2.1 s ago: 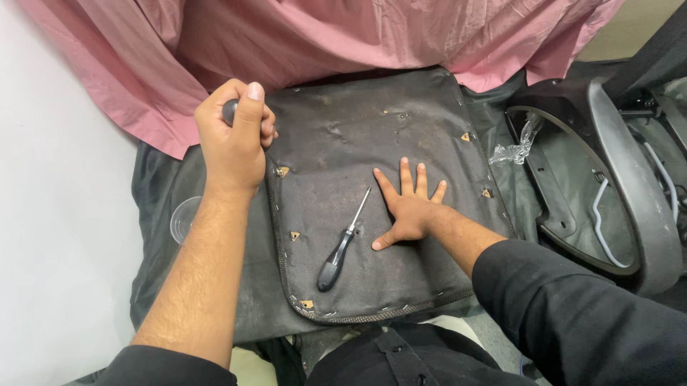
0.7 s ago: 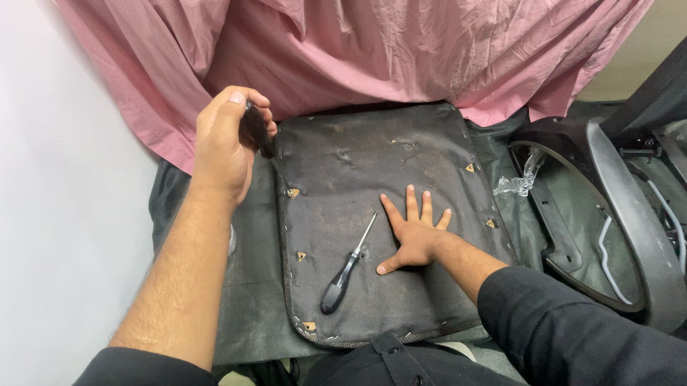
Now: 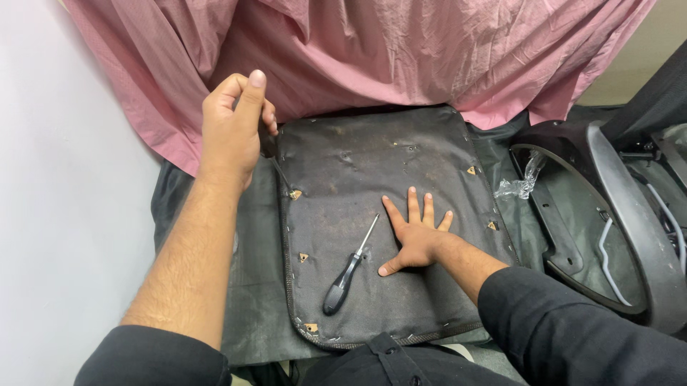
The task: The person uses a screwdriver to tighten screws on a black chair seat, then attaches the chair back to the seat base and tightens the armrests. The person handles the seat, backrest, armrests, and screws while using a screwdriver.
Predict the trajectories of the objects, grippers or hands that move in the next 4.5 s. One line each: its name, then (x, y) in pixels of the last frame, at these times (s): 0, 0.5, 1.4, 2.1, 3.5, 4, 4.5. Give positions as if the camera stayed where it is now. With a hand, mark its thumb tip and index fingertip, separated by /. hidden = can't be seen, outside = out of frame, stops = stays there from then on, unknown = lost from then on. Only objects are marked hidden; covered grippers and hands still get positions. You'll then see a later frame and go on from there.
long black-handled screwdriver: (267, 143) (269, 140) (262, 150) (269, 154) (270, 154) (282, 145) (296, 140)
metal screw: (292, 192) (292, 192) (294, 193) (310, 188) (311, 191) (312, 189) (319, 187)
left hand: (260, 78)/(262, 106) (276, 103)/(260, 116) (236, 106)/(265, 115) (274, 117)/(266, 136) (269, 108)/(269, 135) (271, 95)/(284, 126) (284, 91)/(290, 109)

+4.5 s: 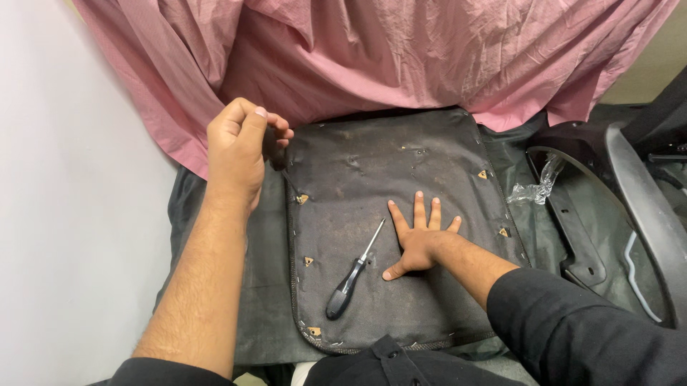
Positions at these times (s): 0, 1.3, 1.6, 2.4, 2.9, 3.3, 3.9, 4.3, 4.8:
long black-handled screwdriver: (275, 152) (267, 157) (264, 159) (259, 165) (257, 161) (269, 155) stops
left hand: (260, 107)/(266, 123) (263, 107)/(256, 123) (258, 98)/(264, 130) (250, 119)/(241, 138) (233, 108)/(255, 133) (257, 107)/(276, 131) (264, 113)/(266, 136) (248, 104)/(271, 131) (262, 107)/(254, 137)

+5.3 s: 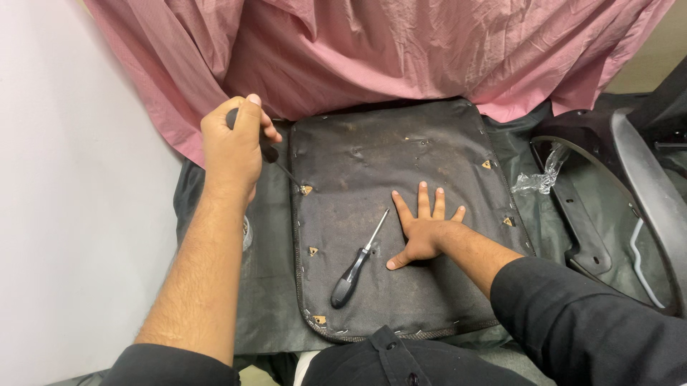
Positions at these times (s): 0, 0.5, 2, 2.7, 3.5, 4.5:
left hand: (254, 96)/(266, 124) (234, 95)/(261, 119) (247, 95)/(270, 118) (258, 88)/(270, 121) (273, 98)/(256, 118) (258, 86)/(266, 109)

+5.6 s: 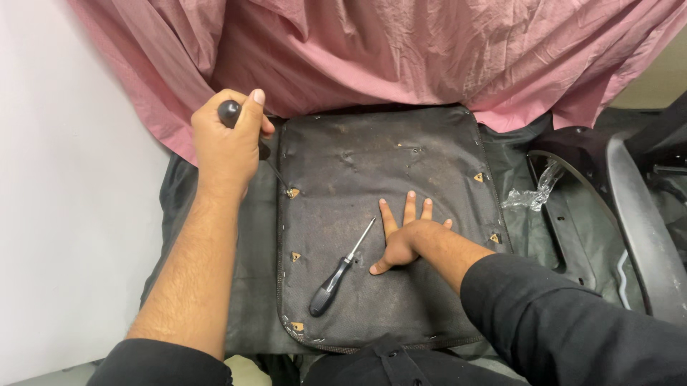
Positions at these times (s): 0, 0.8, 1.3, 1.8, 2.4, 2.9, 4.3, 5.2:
long black-handled screwdriver: (258, 145) (265, 128) (242, 114) (225, 125) (223, 135) (216, 144) (224, 134) (233, 142)
metal screw: (289, 191) (270, 187) (265, 183) (259, 184) (257, 182) (260, 186) (250, 185) (255, 192)
left hand: (258, 94)/(258, 117) (267, 82)/(279, 101) (267, 95)/(255, 113) (245, 98)/(241, 121) (194, 87)/(220, 106) (238, 110)/(227, 132) (219, 91)/(225, 98) (255, 123)/(244, 121)

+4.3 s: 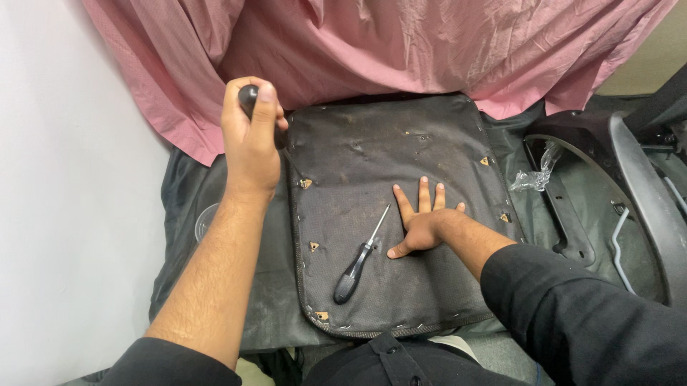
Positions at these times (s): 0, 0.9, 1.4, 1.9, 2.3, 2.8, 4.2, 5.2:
long black-handled screwdriver: (273, 129) (280, 136) (273, 146) (302, 129) (301, 115) (279, 102) (297, 171) (315, 169)
metal screw: (302, 181) (304, 189) (326, 180) (342, 179) (336, 178) (317, 169) (327, 173) hidden
left hand: (272, 82)/(272, 90) (306, 115)/(289, 114) (312, 120)/(276, 140) (307, 98)/(299, 97) (331, 105)/(300, 118) (312, 75)/(300, 99) (321, 170)/(309, 169) (329, 169)/(312, 174)
right hand: (387, 257)/(396, 187) (389, 256)/(397, 187) (397, 256)/(405, 184) (400, 257)/(406, 184) (401, 257)/(406, 185) (393, 254)/(402, 184) (410, 249)/(417, 179) (412, 252)/(418, 182)

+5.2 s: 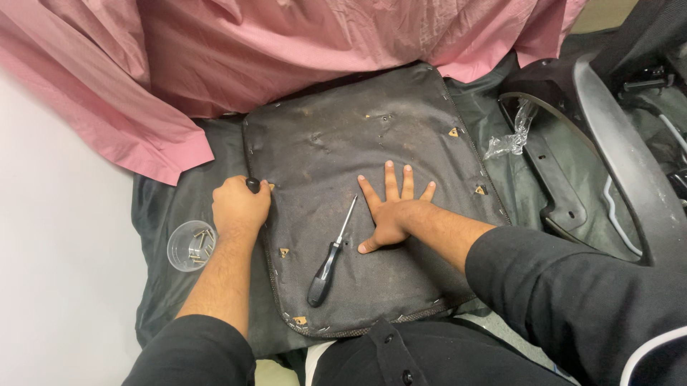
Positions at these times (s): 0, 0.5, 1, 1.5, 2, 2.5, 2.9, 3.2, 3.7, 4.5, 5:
long black-handled screwdriver: (253, 186) (255, 188) (257, 191) (280, 214) (279, 217) (284, 228) (299, 222) (304, 248) (310, 273) (304, 246) (255, 259)
metal screw: hidden hidden hidden (293, 215) (301, 218) (310, 222) (318, 224) (363, 218) (400, 217) (394, 210) (276, 244)
left hand: (267, 183)/(254, 190) (270, 188)/(259, 186) (271, 190)/(259, 191) (296, 220)/(292, 211) (297, 220)/(291, 221) (303, 231)/(296, 231) (321, 228)/(310, 225) (323, 263)/(317, 248) (346, 268)/(331, 255) (330, 239)/(310, 248) (278, 249)/(270, 243)
right hand: (358, 252)/(362, 178) (358, 253)/(361, 179) (355, 254)/(361, 179) (358, 253)/(364, 177) (353, 250)/(362, 176) (359, 245)/(365, 187) (327, 239)/(324, 229) (367, 223)/(372, 216) (403, 226)/(409, 217) (391, 218)/(390, 211) (278, 246)/(279, 242)

